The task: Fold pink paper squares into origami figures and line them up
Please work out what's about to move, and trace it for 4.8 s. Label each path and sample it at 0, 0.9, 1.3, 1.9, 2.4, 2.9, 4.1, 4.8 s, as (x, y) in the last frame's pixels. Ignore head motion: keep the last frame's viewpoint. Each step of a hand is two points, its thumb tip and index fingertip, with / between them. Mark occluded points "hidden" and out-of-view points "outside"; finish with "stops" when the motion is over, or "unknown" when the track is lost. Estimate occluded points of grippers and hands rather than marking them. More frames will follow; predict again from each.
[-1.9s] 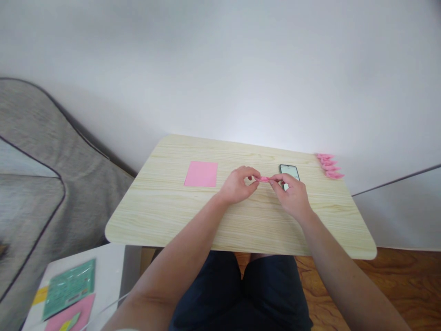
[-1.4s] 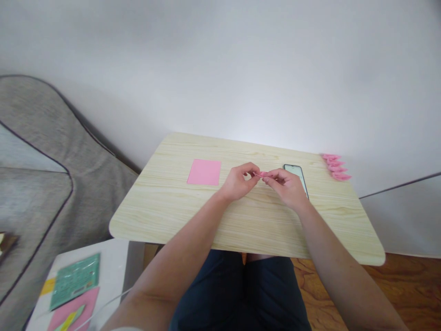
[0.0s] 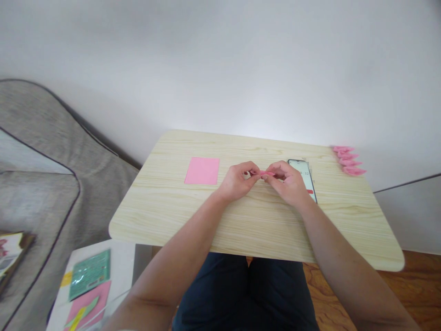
pink origami figure: (265, 174) (265, 174) (264, 176) (262, 178) (260, 181) (260, 181) (263, 183) (264, 182)
right hand: (264, 177)/(267, 174) (265, 177)/(263, 174) (266, 179)/(262, 177) (264, 180)/(263, 181) (261, 181)/(263, 183) (261, 181)/(263, 185) (270, 187)/(267, 188) (266, 184)/(266, 185)

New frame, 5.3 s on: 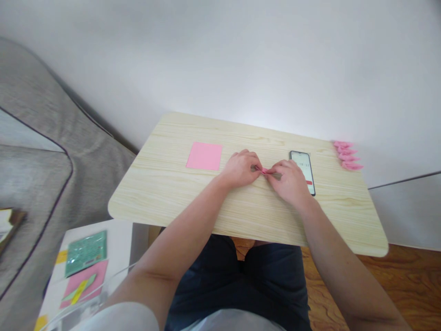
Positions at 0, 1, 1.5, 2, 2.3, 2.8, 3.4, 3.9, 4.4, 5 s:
pink origami figure: (265, 171) (285, 169) (338, 172) (344, 173) (344, 172) (327, 141) (328, 141) (331, 141) (326, 140) (327, 141)
left hand: (260, 171)/(261, 172) (274, 169)/(279, 169) (306, 175)/(314, 166) (285, 176)/(291, 168) (282, 174)/(288, 167) (278, 174)/(284, 169) stops
right hand: (267, 174)/(266, 174) (294, 169)/(291, 168) (351, 175)/(349, 174) (345, 177)/(347, 175) (348, 176)/(343, 174) (334, 141)/(329, 143) (336, 142)/(330, 142) (338, 143)/(332, 140) (328, 140)/(320, 142) (329, 139)/(323, 142)

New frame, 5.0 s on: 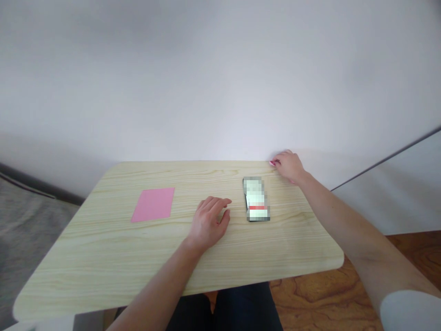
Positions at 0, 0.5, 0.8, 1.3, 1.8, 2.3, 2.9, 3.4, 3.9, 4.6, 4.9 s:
stack of pink paper squares: (154, 204) (154, 204) (154, 204) (154, 204) (157, 205) (161, 203) (174, 204) (180, 202) (178, 202) (174, 204) (171, 203)
single pink paper sheet: hidden hidden hidden hidden hidden hidden hidden hidden (175, 200) (169, 197) (167, 196)
left hand: (227, 211)/(232, 204) (227, 211)/(231, 204) (227, 211)/(231, 204) (226, 210)/(230, 204) (176, 210)/(164, 194) (165, 210)/(159, 199) (172, 206)/(176, 198) (171, 207)/(174, 197) (167, 207)/(170, 198) (159, 206)/(164, 201) (169, 203)/(168, 202)
right hand: (275, 162)/(273, 164) (276, 160)/(273, 162) (278, 160)/(274, 161) (298, 167)/(295, 163) (255, 212)/(250, 208) (195, 213)/(191, 205) (184, 203)/(181, 188) (182, 203)/(184, 187) (177, 203)/(182, 196) (173, 197)/(176, 192) (173, 198)/(175, 192)

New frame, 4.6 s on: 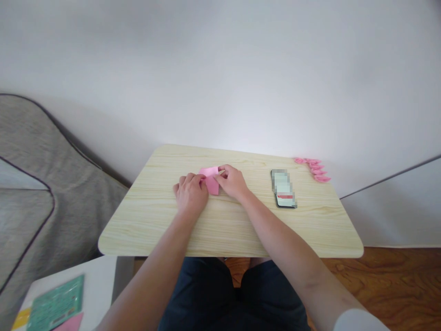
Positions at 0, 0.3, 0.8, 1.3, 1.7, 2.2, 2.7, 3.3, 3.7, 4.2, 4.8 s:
single pink paper sheet: (212, 176) (210, 174) (208, 175) (195, 173) (230, 189) (254, 219) (254, 218) (251, 215) (251, 214) (248, 213) (247, 223)
left hand: (203, 181)/(205, 178) (213, 180)/(208, 180) (213, 185)/(212, 185) (196, 182)/(199, 182) (219, 206)/(223, 207) (242, 233)/(244, 234) (246, 227)/(247, 212) (244, 217)/(242, 206) (243, 214)/(240, 203) (245, 215)/(241, 208) (234, 228)/(237, 219)
right hand: (216, 176)/(216, 172) (216, 176)/(216, 172) (215, 176)/(216, 173) (217, 178)/(216, 167) (241, 191)/(238, 174) (263, 232)/(261, 227) (265, 221)/(264, 221) (262, 215)/(262, 216) (261, 211)/(262, 212) (259, 210)/(260, 213) (259, 222)/(260, 211)

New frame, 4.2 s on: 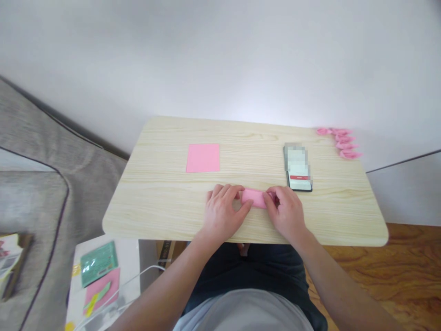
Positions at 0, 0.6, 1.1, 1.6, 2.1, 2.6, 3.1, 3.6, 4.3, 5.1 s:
single pink paper sheet: (254, 198) (251, 209) (251, 208) (250, 207) (248, 205) stops
left hand: (249, 201)/(245, 193) (237, 215)/(240, 204) (240, 216)/(240, 206) (237, 214)/(240, 210) (237, 213)/(240, 210) (237, 212)/(239, 203) (241, 205)/(240, 200) (240, 207)/(239, 197) (237, 210)/(238, 200) (240, 207)/(241, 204)
right hand: (266, 195)/(267, 197) (266, 209)/(267, 197) (265, 208)/(265, 202) (263, 209)/(262, 206) (263, 207)/(261, 205) (262, 204)/(260, 202) (262, 203)/(260, 200) (262, 201)/(260, 199) stops

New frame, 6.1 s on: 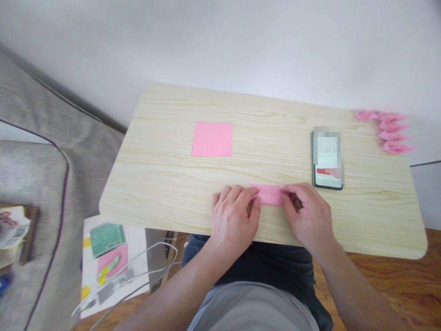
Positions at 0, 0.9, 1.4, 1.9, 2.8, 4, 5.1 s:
single pink paper sheet: (268, 194) (268, 195) (270, 195) (271, 208) (285, 222) (279, 209) (286, 202)
left hand: (258, 199)/(259, 194) (258, 200)/(259, 191) (257, 201)/(259, 191) (262, 221)/(267, 210) (285, 212)/(280, 215) (277, 202)/(269, 205) (275, 228)/(283, 190)
right hand: (287, 196)/(281, 193) (287, 195)/(282, 193) (287, 197)/(289, 192) (290, 216)/(282, 207) (288, 213)/(283, 210) (292, 204)/(292, 209) (295, 191)/(291, 201)

